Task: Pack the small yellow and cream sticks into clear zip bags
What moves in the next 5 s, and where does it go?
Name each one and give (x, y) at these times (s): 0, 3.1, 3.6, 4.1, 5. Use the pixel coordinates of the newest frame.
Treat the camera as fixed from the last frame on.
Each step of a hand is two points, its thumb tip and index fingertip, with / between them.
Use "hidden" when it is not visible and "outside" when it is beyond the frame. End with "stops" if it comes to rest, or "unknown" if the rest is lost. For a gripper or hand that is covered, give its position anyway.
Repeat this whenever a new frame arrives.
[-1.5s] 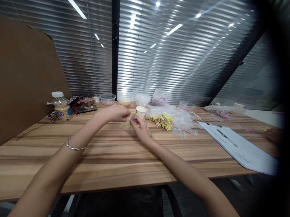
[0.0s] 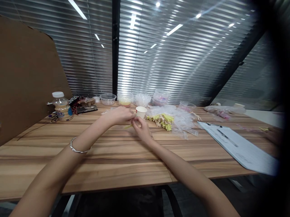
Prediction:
clear zip bag with yellow sticks: (130, 126) (122, 116) stops
clear zip bag: hidden hidden hidden (150, 119) (139, 124)
bunch of cream sticks: hidden hidden hidden (147, 106) (128, 103)
right hand: (134, 121)/(132, 122) (171, 116)/(174, 119) unknown

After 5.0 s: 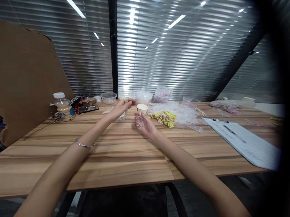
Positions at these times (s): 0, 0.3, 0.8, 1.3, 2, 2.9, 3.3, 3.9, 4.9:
clear zip bag: (140, 122) (145, 118) (151, 116) (149, 116) (146, 115) (139, 115) (138, 115) (138, 118) (138, 117)
bunch of cream sticks: (127, 101) (132, 109) (137, 120) (139, 117) (137, 114) (133, 116) (130, 114) hidden (132, 110)
left hand: (133, 101)/(137, 102) (138, 112)/(138, 114) (143, 109)/(147, 113) (141, 107)/(147, 109) (139, 105)/(143, 105) (138, 106)/(144, 110) (137, 104)/(142, 108) unknown
right hand: (142, 112)/(138, 114) (151, 109)/(145, 109) (157, 108)/(150, 107) (155, 109)/(148, 109) (152, 107)/(144, 109) (135, 122)/(138, 107) (136, 122)/(137, 110) (135, 120)/(141, 108) (135, 120)/(142, 108)

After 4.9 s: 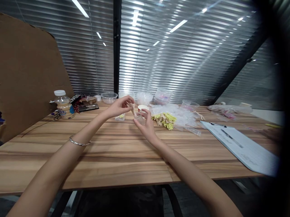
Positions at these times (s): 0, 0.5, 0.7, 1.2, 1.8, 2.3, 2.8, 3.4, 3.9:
bunch of cream sticks: (133, 110) (137, 113) (137, 114) (133, 109) (137, 115) (137, 117) (134, 117) (138, 118) (139, 120)
left hand: (133, 108)/(135, 104) (136, 115)/(137, 113) (137, 114)/(138, 111) (133, 101)/(133, 99) (140, 116)/(137, 112) (135, 119)/(137, 120) (133, 119)/(138, 116) (135, 117)/(138, 116) (137, 118)/(137, 118)
right hand: (136, 120)/(142, 109) (135, 121)/(142, 110) (135, 121)/(141, 110) (134, 122)/(136, 113) (134, 122)/(139, 110) stops

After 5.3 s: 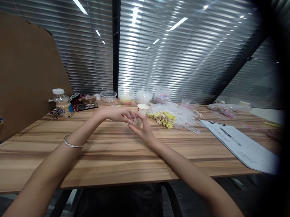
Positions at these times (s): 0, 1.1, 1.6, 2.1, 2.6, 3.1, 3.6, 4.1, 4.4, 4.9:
clear zip bag: (137, 122) (139, 118) (137, 120) (137, 123) (131, 125) (129, 122) stops
bunch of cream sticks: (135, 122) (139, 117) (137, 118) (136, 126) (131, 127) (130, 123) stops
right hand: (131, 126)/(136, 113) (134, 120)/(141, 108) (132, 122)/(138, 110) (134, 118)/(137, 112) (134, 118)/(135, 116) (136, 117)/(136, 115) (135, 118)/(134, 115) (136, 118)/(136, 115) (135, 119)/(134, 118) (134, 120)/(133, 113)

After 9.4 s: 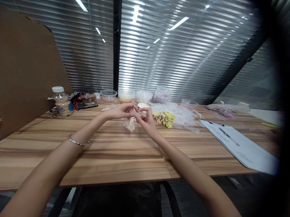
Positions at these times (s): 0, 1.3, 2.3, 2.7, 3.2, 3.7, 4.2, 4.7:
left hand: (136, 116)/(140, 112) (135, 114)/(137, 111) (135, 114)/(134, 116) (136, 116)/(135, 118) (136, 117)/(133, 119) (134, 115)/(134, 118) (135, 116)/(134, 118) (136, 118)/(134, 120)
right hand: (137, 116)/(141, 112) (138, 116)/(138, 115) (139, 115)/(138, 120) (138, 116)/(136, 120) stops

